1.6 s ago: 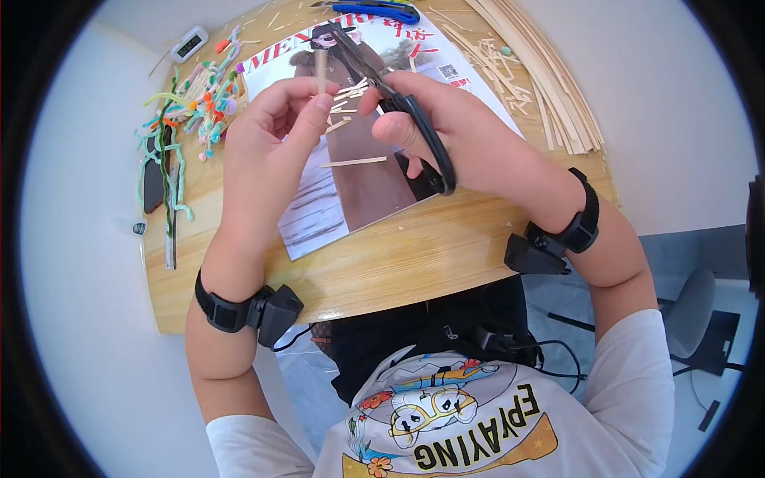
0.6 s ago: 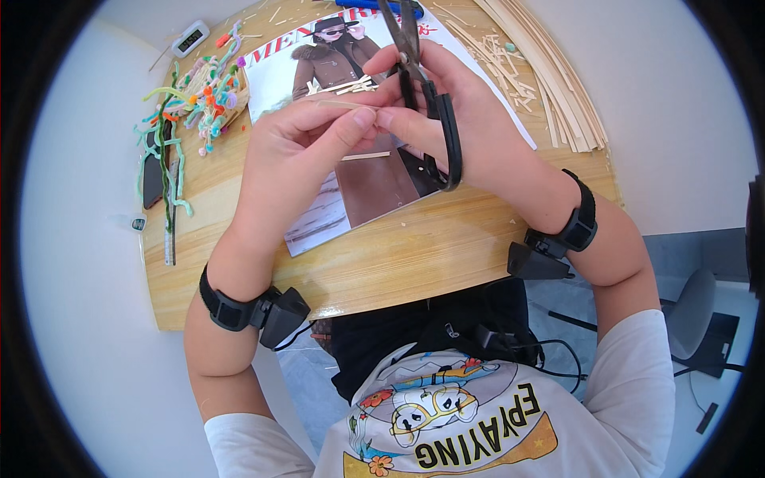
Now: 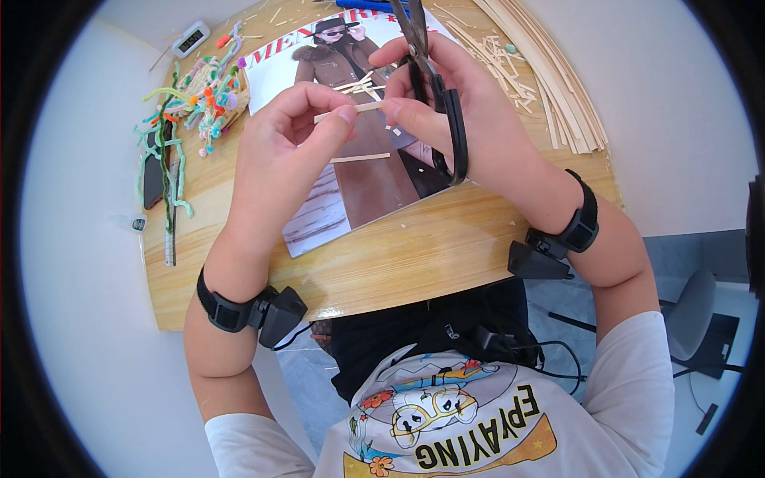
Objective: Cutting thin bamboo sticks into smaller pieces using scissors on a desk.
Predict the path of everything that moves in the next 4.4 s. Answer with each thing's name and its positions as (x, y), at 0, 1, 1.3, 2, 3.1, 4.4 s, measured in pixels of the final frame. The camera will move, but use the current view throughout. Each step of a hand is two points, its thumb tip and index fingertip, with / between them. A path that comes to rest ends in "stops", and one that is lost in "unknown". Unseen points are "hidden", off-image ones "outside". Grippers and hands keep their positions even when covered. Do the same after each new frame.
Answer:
black-handled scissors: (428, 79) (390, 114) (393, 122) (396, 120) (397, 121) (432, 74)
short flat bamboo stick: (349, 111) (309, 79) (318, 104) (326, 103) (324, 100) (325, 153)
left hand: (348, 113)/(347, 111) (308, 85)/(318, 101) (329, 94)/(333, 107) (335, 103)/(338, 118) (328, 106)/(332, 122) (318, 148)/(307, 146)
right hand: (387, 112)/(376, 70) (357, 144)/(358, 117) (352, 148)/(359, 131) (361, 139)/(356, 130) (358, 146)/(357, 136) (408, 78)/(379, 71)

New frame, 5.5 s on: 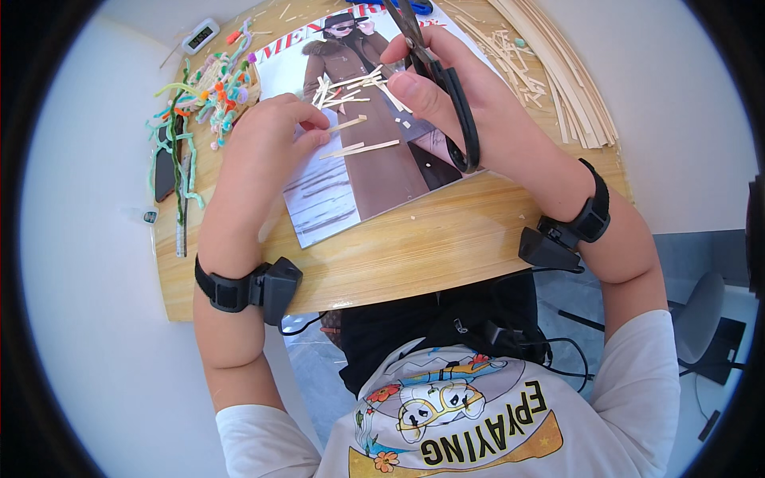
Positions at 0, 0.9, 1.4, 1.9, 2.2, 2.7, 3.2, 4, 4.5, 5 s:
black-handled scissors: (434, 72) (439, 69) (424, 82) (424, 79) (423, 89) (428, 86) (441, 75) (442, 73) (440, 85) (446, 86)
short flat bamboo stick: (343, 125) (370, 105) (383, 114) (384, 112) (385, 111) (385, 108) (378, 106) (347, 88) (361, 100) (368, 112)
left hand: (318, 135)/(316, 126) (345, 120)/(342, 109) (374, 127)/(371, 117) (375, 124)/(371, 115) (372, 125)/(370, 116) (371, 126)/(364, 115) (363, 106)/(359, 111) (342, 85)/(346, 85) (353, 95)/(362, 99) (352, 104)/(368, 116)
right hand: (390, 84)/(387, 70) (393, 96)/(395, 65) (398, 111)/(386, 76) (390, 109)/(390, 67) (397, 116)/(389, 76) (401, 109)/(396, 75) (402, 100)/(387, 70) (395, 101)/(391, 61) (401, 117)/(386, 75) (403, 129)/(374, 74)

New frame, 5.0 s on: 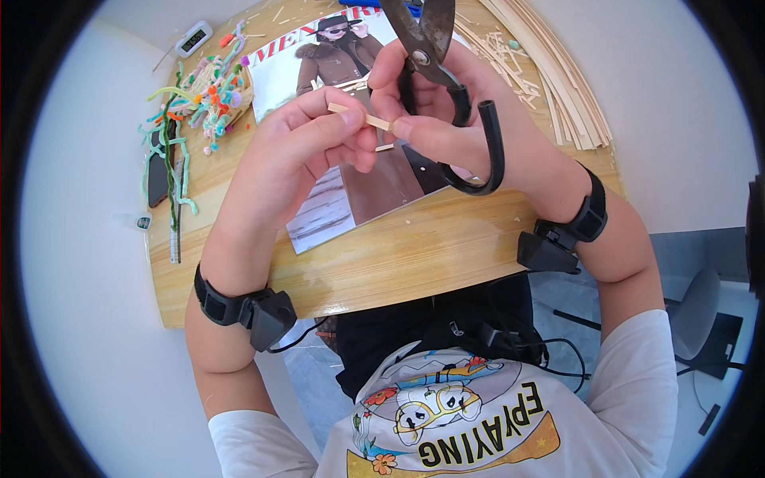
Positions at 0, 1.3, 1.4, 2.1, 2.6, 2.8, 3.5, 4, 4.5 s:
black-handled scissors: (440, 91) (405, 111) (406, 111) (406, 110) (405, 108) (405, 109) (405, 102) (445, 65) (439, 69)
short flat bamboo stick: (361, 117) (331, 79) (333, 79) (334, 82) (335, 84) (332, 83) (325, 83) (344, 153) (344, 153)
left hand: (345, 108)/(361, 120) (329, 91)/(342, 84) (329, 90)/(342, 83) unknown
right hand: (397, 134)/(367, 78) (365, 141)/(373, 121) (366, 143)/(371, 123) (368, 138)/(365, 119) (366, 137)/(372, 126) (370, 141)/(376, 132) (370, 133)/(385, 126) (402, 60)/(404, 52) (395, 71)/(400, 62)

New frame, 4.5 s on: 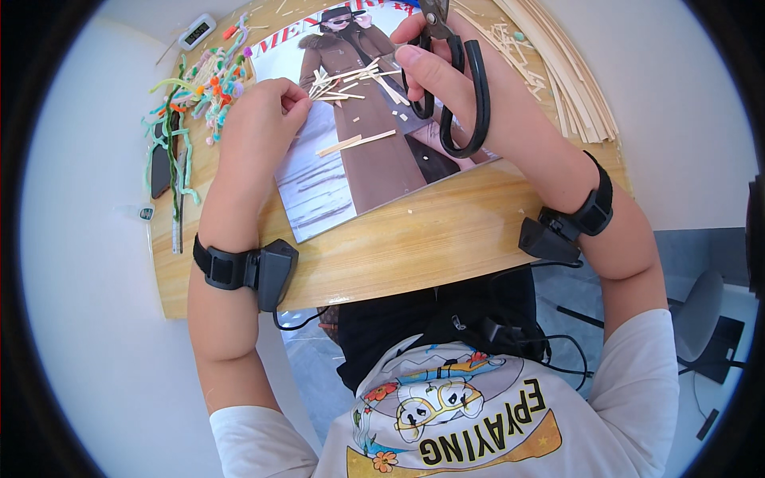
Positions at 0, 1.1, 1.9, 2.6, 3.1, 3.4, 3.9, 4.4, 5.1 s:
left hand: (307, 104)/(299, 102) (327, 110)/(327, 71) (350, 113)/(367, 90) unknown
right hand: (398, 59)/(403, 51) (455, 61)/(454, 27) (445, 64)/(446, 30) (446, 61)/(445, 25) (450, 61)/(450, 27) (439, 67)/(439, 31) (450, 62)/(450, 30) stops

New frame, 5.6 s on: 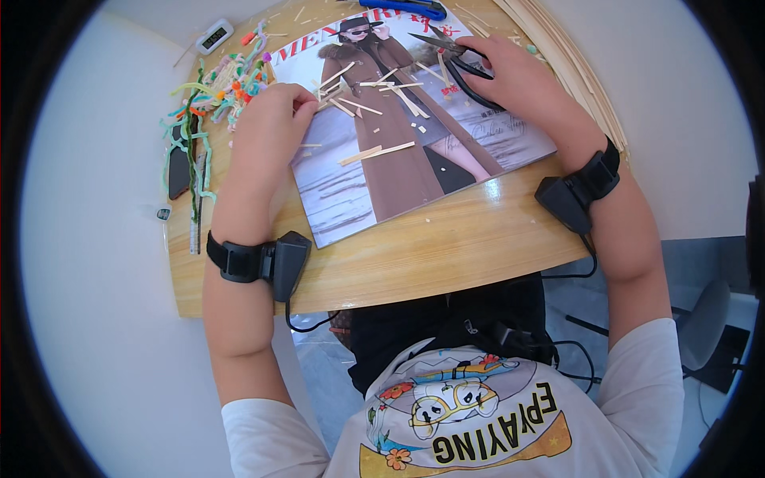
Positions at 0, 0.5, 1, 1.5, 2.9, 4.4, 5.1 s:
black-handled scissors: (460, 61) (446, 70) (463, 57) (465, 61) (464, 64) (493, 36) (451, 77)
thin bamboo stick: (325, 96) (356, 50) (358, 66) (398, 89) (409, 100) (371, 89) (371, 87)
left hand: (310, 106)/(305, 103) (337, 73)/(342, 60) (356, 88)/(366, 72) (386, 109)/(390, 91) (386, 107)/(387, 105) (367, 87)/(368, 89) (367, 82)/(369, 86)
right hand: (464, 76)/(463, 43) (422, 90)/(424, 63) (435, 71)/(424, 44) (433, 80)/(425, 48) (433, 83)/(415, 55) (472, 42)/(473, 19) (419, 113)/(407, 68)

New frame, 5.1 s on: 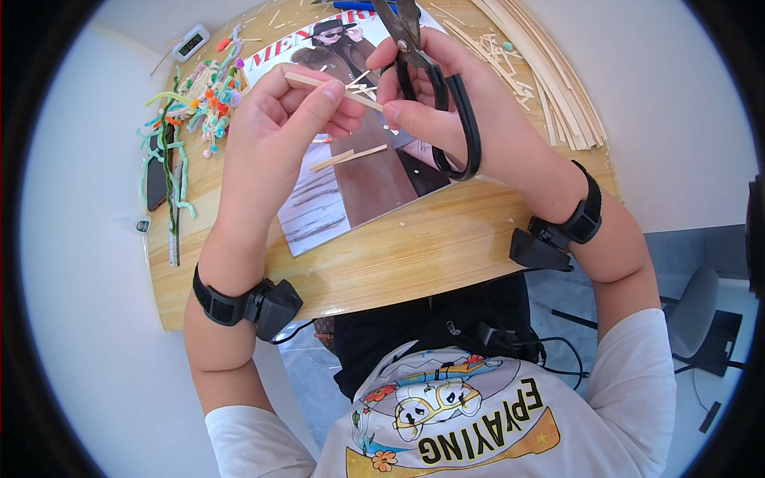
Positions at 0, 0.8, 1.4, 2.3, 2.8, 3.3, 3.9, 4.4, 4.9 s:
black-handled scissors: (421, 76) (475, 31) (456, 41) (444, 47) (430, 64) (430, 62) (444, 44) (469, 37) (446, 47)
thin bamboo stick: (335, 91) (307, 90) (348, 142) (352, 138) stops
thin bamboo stick: hidden hidden hidden (327, 94) (373, 105) (372, 100) (378, 90) (353, 75) (376, 92)
left hand: (334, 85)/(337, 89) (298, 77)/(307, 75) (331, 135)/(334, 127) (313, 113)/(307, 108) (344, 122)/(343, 111) (349, 112)/(341, 105) (351, 111)/(351, 111) (344, 104)/(346, 104) (355, 117)/(349, 109)
right hand: (388, 114)/(375, 69) (442, 37)/(440, 11) (442, 41)/(447, 17) (416, 65)/(416, 47) (395, 87)/(388, 66) (397, 85)/(385, 62) (409, 64)/(399, 41) (434, 35)/(439, 11) (406, 63)/(398, 34)

